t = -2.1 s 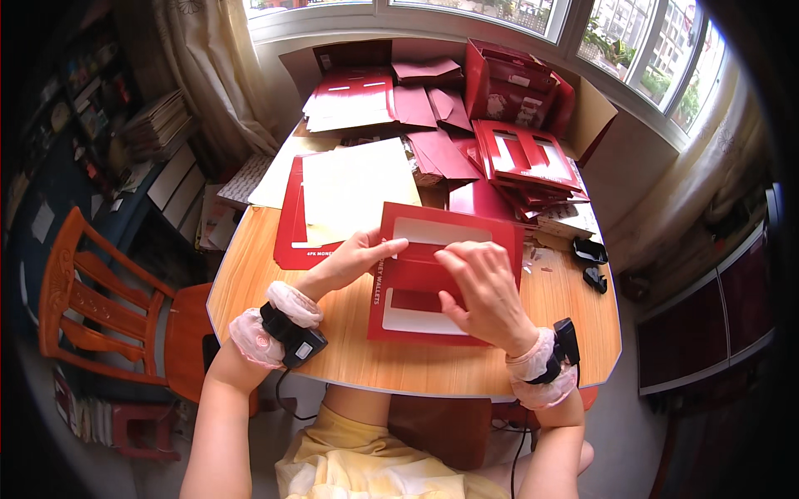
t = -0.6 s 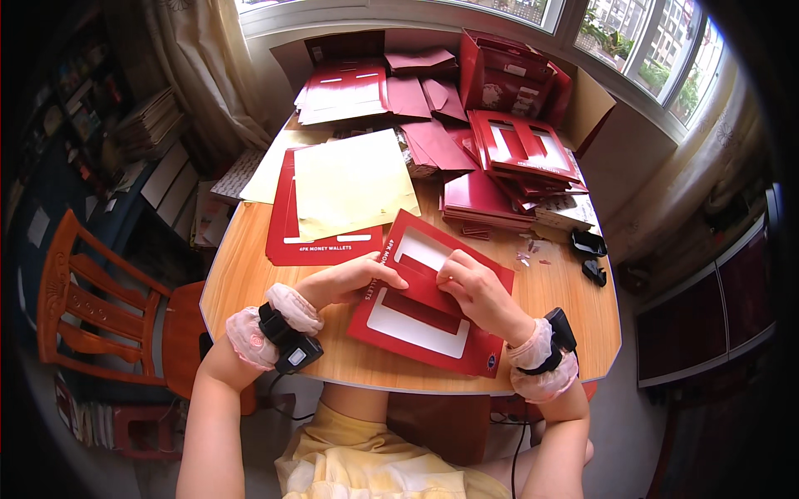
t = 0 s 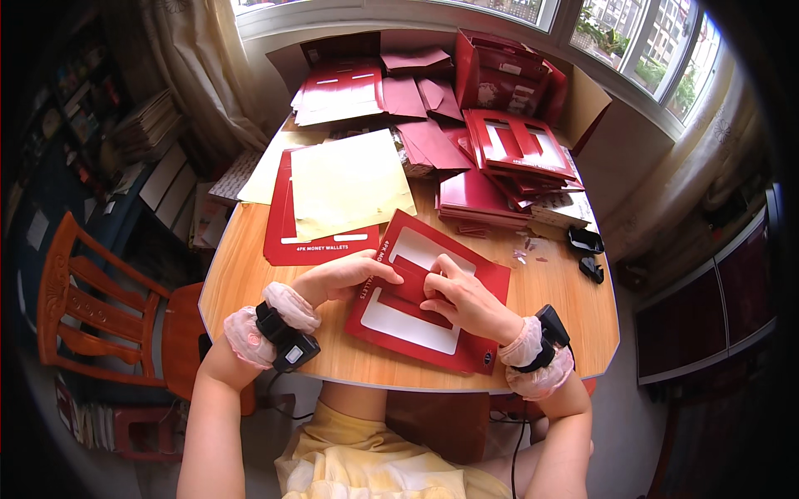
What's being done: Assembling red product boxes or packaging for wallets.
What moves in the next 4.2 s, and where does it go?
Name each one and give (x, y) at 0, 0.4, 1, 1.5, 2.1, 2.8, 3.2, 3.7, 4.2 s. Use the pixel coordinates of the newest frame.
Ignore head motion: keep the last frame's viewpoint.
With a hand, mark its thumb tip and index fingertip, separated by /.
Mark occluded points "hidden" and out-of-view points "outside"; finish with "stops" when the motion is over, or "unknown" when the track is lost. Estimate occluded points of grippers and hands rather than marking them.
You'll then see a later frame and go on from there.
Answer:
red wallet box with two folded window flaps: (426, 293) (429, 241) (406, 197) (472, 148) (510, 145) stops
pale yellow paper sheet: (350, 182) (350, 182) (350, 182) (350, 182) (350, 182) (348, 181) (380, 125) (396, 130) (396, 130)
red die-cut wallet box: (317, 246) (317, 246) (317, 246) (317, 246) (317, 246) (317, 246) (317, 246) (317, 246) (331, 216)
left hand: (403, 279)/(406, 271) (390, 235)/(394, 224) (372, 208)/(370, 195) (332, 185)/(359, 180) (318, 201)/(303, 175) (285, 196)/(274, 181) (287, 198)/(276, 196) stops
right hand: (428, 307)/(436, 296) (515, 216)/(530, 200) (473, 238)/(470, 231) (519, 171)/(514, 168) (568, 153)/(578, 153) (403, 203)/(394, 197) (431, 146)/(429, 132) (413, 199)/(424, 178) (369, 232)/(378, 205)

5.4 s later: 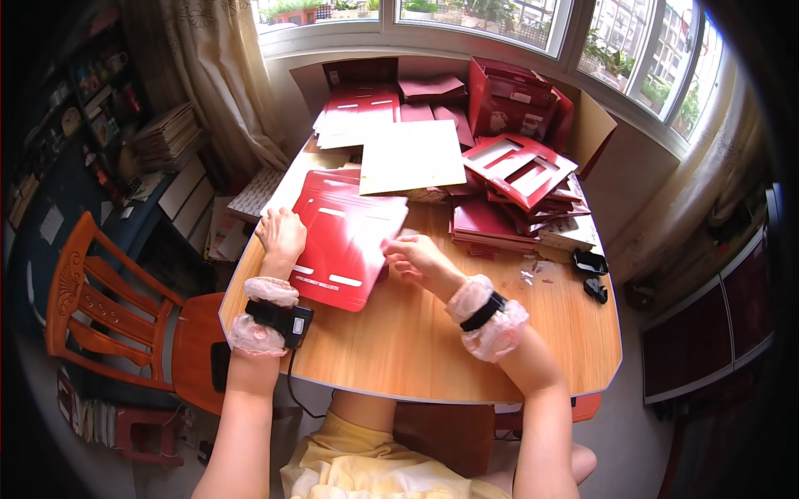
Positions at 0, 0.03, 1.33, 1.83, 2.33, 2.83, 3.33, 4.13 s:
red die-cut wallet box: (347, 246) (350, 246) (446, 239) (450, 275) (435, 281) (438, 281) (435, 281) (431, 289)
left hand: (295, 217)/(282, 214) (295, 217)/(282, 214) (420, 306)/(427, 265) (409, 311)/(408, 301) (407, 317)/(394, 313) (411, 320)/(411, 302) (415, 314)/(413, 302) (422, 305)/(413, 290)
right hand: (381, 247)/(381, 251) (388, 249)/(388, 252) (448, 303)/(449, 295) (434, 329)/(431, 323) (442, 335)/(447, 310) (446, 326)/(448, 309) (450, 320)/(454, 306) (448, 307)/(444, 291)

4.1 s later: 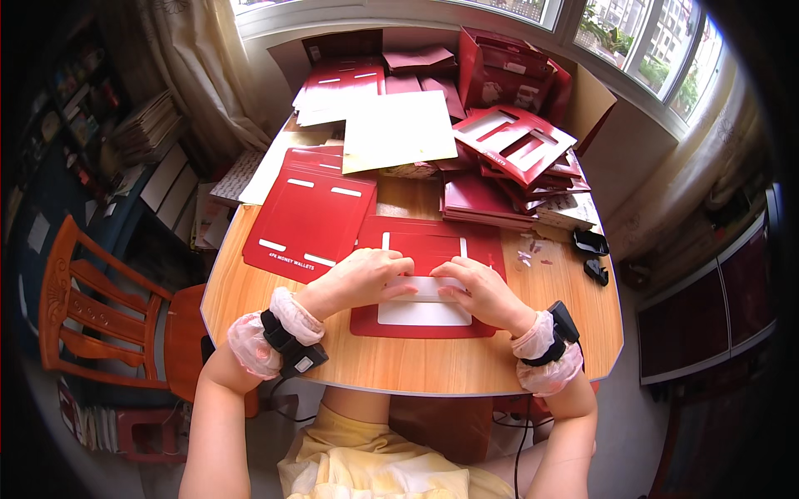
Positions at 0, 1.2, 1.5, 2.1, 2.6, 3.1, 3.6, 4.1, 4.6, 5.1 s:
left hand: (415, 292)/(405, 276) (397, 298)/(409, 274) (396, 297)/(411, 273) (418, 299)/(414, 277) (413, 301)/(405, 281) (409, 300)/(416, 283) (404, 303)/(420, 291) (400, 299)/(417, 293) (395, 308)/(429, 306) (416, 305)/(405, 281)
right hand: (442, 293)/(438, 276) (475, 310)/(466, 286) (447, 291)/(454, 280) (449, 297)/(450, 278) (454, 298)/(455, 283) (455, 302)/(453, 289) (451, 305)/(451, 297) (451, 305)/(448, 295) (450, 315)/(444, 304) (448, 333)/(422, 300)

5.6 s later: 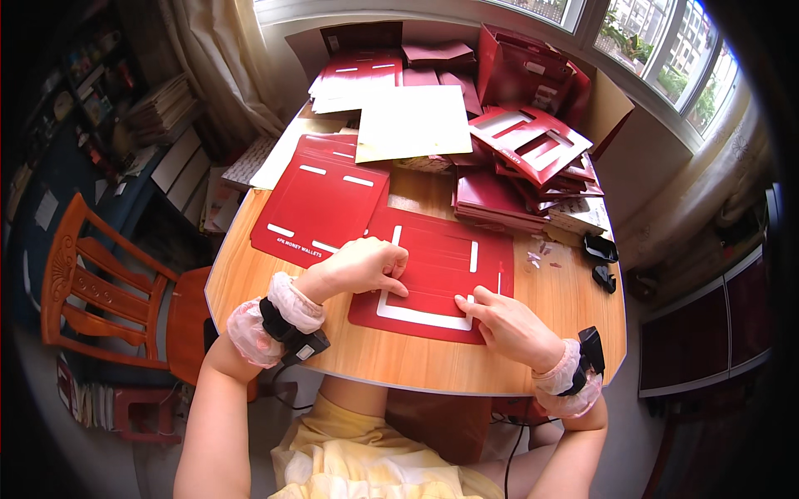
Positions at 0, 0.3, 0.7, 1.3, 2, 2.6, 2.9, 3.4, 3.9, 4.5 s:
red die-cut wallet box: (433, 274) (433, 275) (434, 276) (432, 307) (447, 267) (420, 272) (415, 270) (414, 275) (417, 274) (428, 285)
left hand: (405, 296)/(388, 276) (398, 295)/(381, 276) (399, 294)/(382, 278) (389, 310)/(378, 293) (383, 197)/(391, 216) (404, 268)/(402, 244) (401, 268)/(402, 244) (407, 266)/(407, 237) (405, 268)/(403, 237) (403, 277)/(417, 234)
right hand: (481, 323)/(461, 302) (483, 322)/(462, 303) (492, 324)/(468, 303) (438, 272)/(450, 230) (511, 255)/(509, 245) (520, 258)/(531, 256) (484, 272)/(500, 253) (465, 285)/(481, 265) (475, 296)/(480, 267) (466, 312)/(458, 306)

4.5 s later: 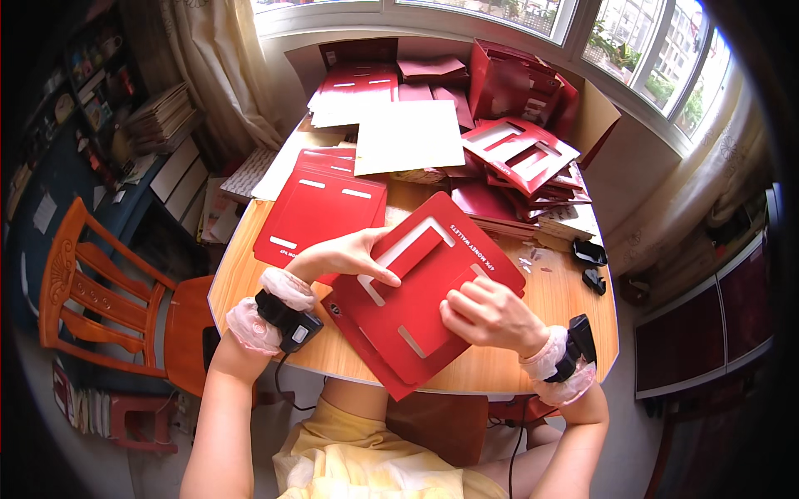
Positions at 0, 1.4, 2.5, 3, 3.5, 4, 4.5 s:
left hand: (398, 283)/(410, 242) (409, 324)/(402, 315) (405, 307)/(398, 282) (405, 308)/(397, 289) (429, 315)/(416, 299) (408, 318)/(410, 287) (415, 311)/(416, 285)
right hand: (459, 314)/(451, 309) (456, 325)/(457, 316) (448, 318)/(417, 309) (467, 331)/(446, 314) (472, 323)/(452, 317) (463, 327)/(457, 320) (439, 316)/(444, 295)

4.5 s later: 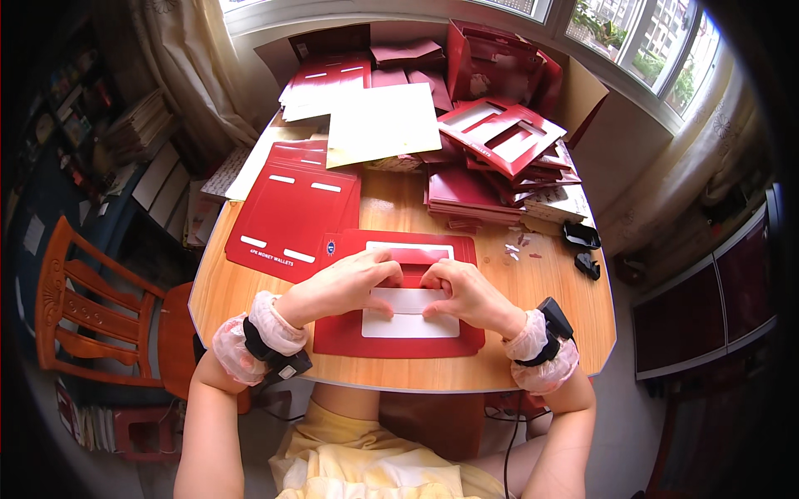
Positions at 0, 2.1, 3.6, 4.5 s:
left hand: (398, 307)/(397, 280) (385, 313)/(412, 304) (392, 315)/(374, 301) (315, 216)/(296, 214)
right hand: (424, 311)/(429, 288) (438, 314)/(438, 309) (458, 331)/(438, 305) (461, 323)/(445, 307)

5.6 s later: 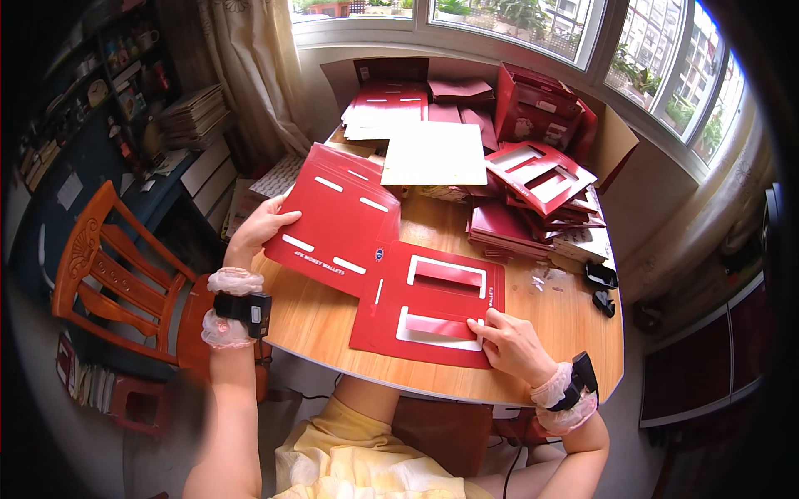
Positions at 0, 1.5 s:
stack of flat red wallet boxes: (336, 220) (399, 118)
left hand: (297, 210)/(299, 203) (378, 156)/(353, 121)

